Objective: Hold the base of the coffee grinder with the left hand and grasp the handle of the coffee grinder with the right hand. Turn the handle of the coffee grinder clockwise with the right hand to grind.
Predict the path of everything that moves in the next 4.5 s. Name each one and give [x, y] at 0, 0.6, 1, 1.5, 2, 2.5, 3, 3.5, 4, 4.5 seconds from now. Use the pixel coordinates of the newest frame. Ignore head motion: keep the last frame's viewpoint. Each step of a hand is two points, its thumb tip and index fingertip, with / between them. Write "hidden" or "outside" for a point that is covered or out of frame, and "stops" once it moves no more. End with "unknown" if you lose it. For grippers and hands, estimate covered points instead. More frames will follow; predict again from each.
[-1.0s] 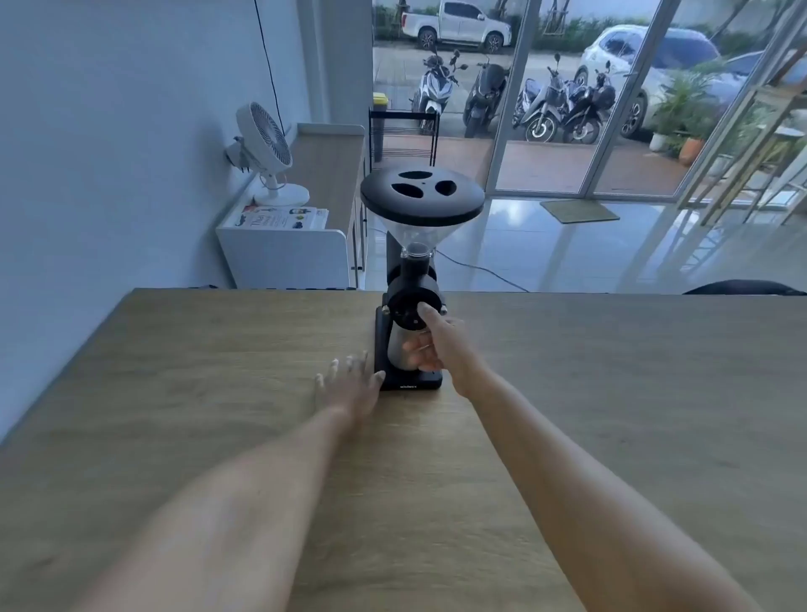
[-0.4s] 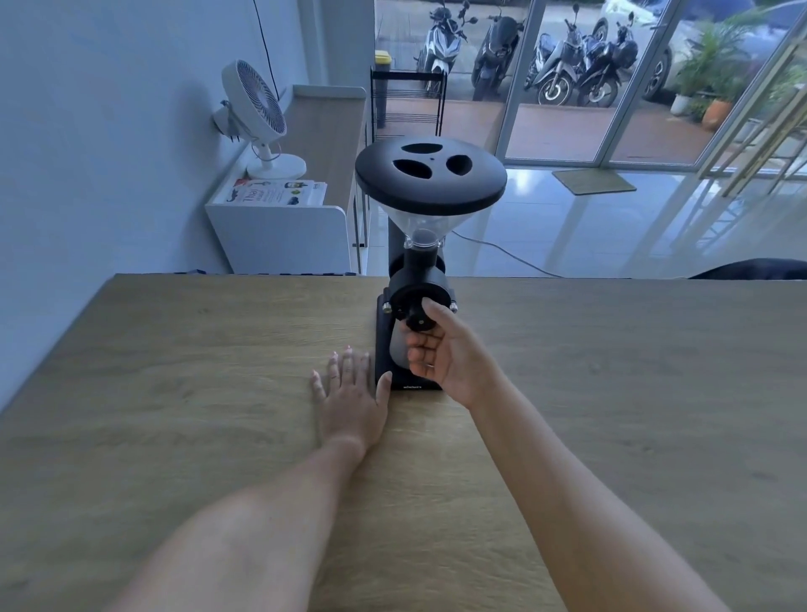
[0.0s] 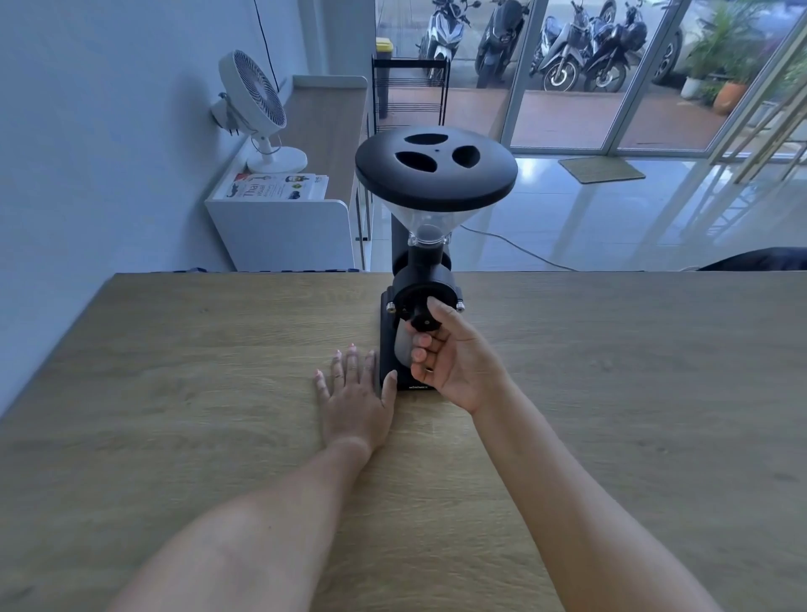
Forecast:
right hand: [424, 304]/[405, 326] [426, 304]/[412, 329] [422, 304]/[427, 327] [418, 304]/[435, 325] [431, 305]/[406, 324] [429, 303]/[410, 325] [426, 305]/[421, 321] [424, 305]/[425, 324] [421, 306]/[436, 329] [436, 306]/[399, 325]

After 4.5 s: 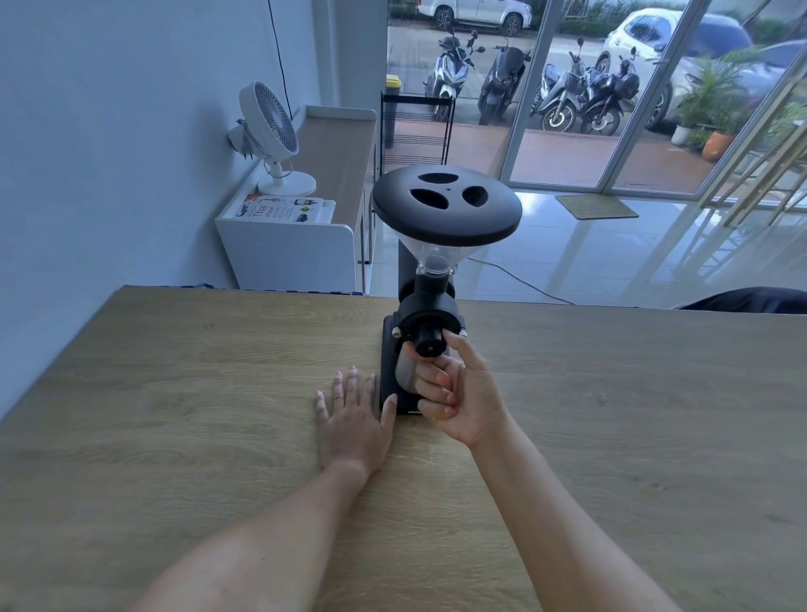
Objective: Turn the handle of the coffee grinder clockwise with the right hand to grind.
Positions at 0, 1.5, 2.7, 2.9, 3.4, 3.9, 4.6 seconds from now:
right hand: [440, 333]/[403, 349] [433, 329]/[423, 354] [438, 329]/[407, 350] [439, 329]/[409, 349] [435, 328]/[414, 349] stops

